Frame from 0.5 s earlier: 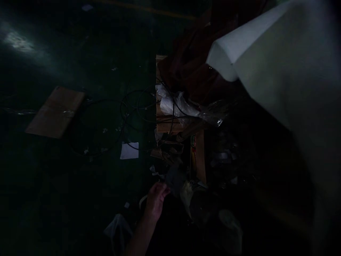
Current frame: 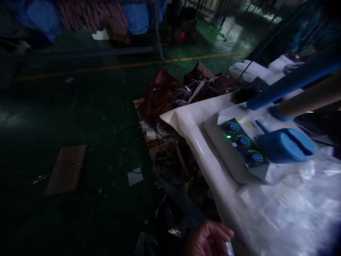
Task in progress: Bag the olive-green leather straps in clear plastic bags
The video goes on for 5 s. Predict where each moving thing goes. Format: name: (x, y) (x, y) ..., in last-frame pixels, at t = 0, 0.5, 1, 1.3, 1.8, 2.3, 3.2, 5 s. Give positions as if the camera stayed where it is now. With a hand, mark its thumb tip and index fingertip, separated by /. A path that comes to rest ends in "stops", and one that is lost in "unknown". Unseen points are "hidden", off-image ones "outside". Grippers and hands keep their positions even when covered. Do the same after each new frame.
clear plastic sleeve bag: (188, 196) outside hidden hidden hidden hidden hidden hidden

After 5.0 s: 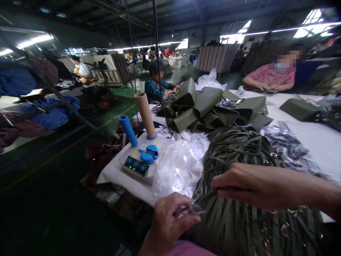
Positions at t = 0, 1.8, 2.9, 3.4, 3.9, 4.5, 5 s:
olive-green leather strap: (208, 197) (203, 214) (164, 206) (159, 205) (165, 205) (158, 203) (157, 208)
clear plastic sleeve bag: (191, 210) (176, 225) (157, 208) (155, 207) (156, 208) (155, 206) (154, 217)
left hand: (197, 218)/(192, 207) (174, 217)/(178, 217) (155, 206)/(160, 200) (172, 216)/(167, 214) (169, 217)/(160, 219) (168, 221)/(166, 179) (150, 177)/(163, 175)
right hand: (221, 195)/(232, 202) (229, 210)/(241, 217) (168, 206)/(178, 221) (178, 205)/(174, 204) (170, 212)/(174, 213) (158, 208)/(159, 208) (153, 197)/(157, 206)

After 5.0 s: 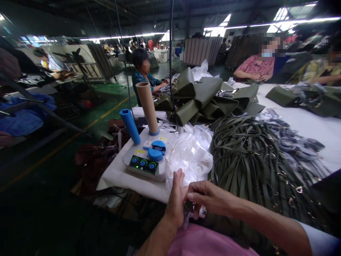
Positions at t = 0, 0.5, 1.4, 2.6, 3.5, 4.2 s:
olive-green leather strap: (190, 206) (192, 200) (192, 194) (194, 191) (179, 190) (148, 166)
clear plastic sleeve bag: (186, 215) (185, 206) (185, 202) (189, 194) (174, 194) (137, 176)
left hand: (173, 173)/(181, 169) (200, 217)/(196, 213) (185, 193)/(186, 183) (198, 199)/(194, 187) (188, 197)/(184, 198) (150, 176)/(147, 170)
right hand: (188, 195)/(189, 204) (203, 199)/(203, 202) (203, 196)/(199, 197) (197, 185)/(199, 192) (184, 186)/(189, 189) (151, 169)/(153, 169)

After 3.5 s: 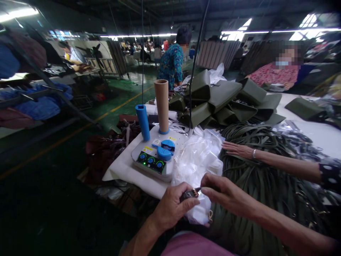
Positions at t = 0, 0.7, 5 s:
olive-green leather strap: (192, 193) (163, 163) (126, 156)
clear plastic sleeve bag: (186, 196) (151, 171) (118, 152)
left hand: (202, 201)/(197, 201) (165, 174)/(161, 167) (51, 130)/(78, 128)
right hand: (198, 190)/(203, 194) (168, 166)/(169, 167) (156, 160)/(151, 149)

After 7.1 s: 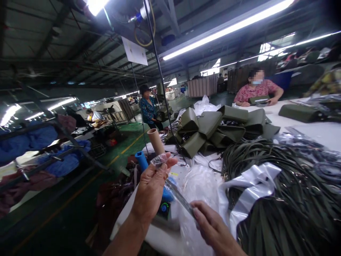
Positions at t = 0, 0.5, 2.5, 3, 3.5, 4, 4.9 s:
olive-green leather strap: (180, 197) (197, 210) (231, 184) (214, 211) (203, 205) (184, 182) (192, 198)
clear plastic sleeve bag: (176, 192) (182, 193) (242, 188) (209, 209) (207, 196) (180, 176) (192, 198)
left hand: (168, 165)/(170, 158) (196, 212)/(193, 192) unknown

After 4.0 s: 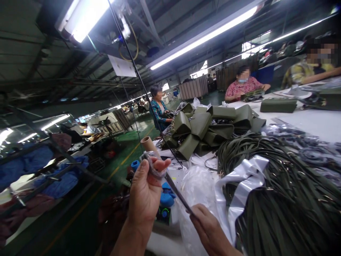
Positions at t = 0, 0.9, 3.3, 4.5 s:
olive-green leather strap: (172, 185) (178, 199) (189, 190) (200, 217)
clear plastic sleeve bag: (168, 180) (178, 199) (188, 188) (200, 217)
left hand: (149, 162)/(154, 161) (157, 176)/(166, 185) (189, 189)/(193, 187) (184, 196)/(195, 210)
right hand: (191, 216)/(187, 221) (181, 220)/(180, 226) unknown

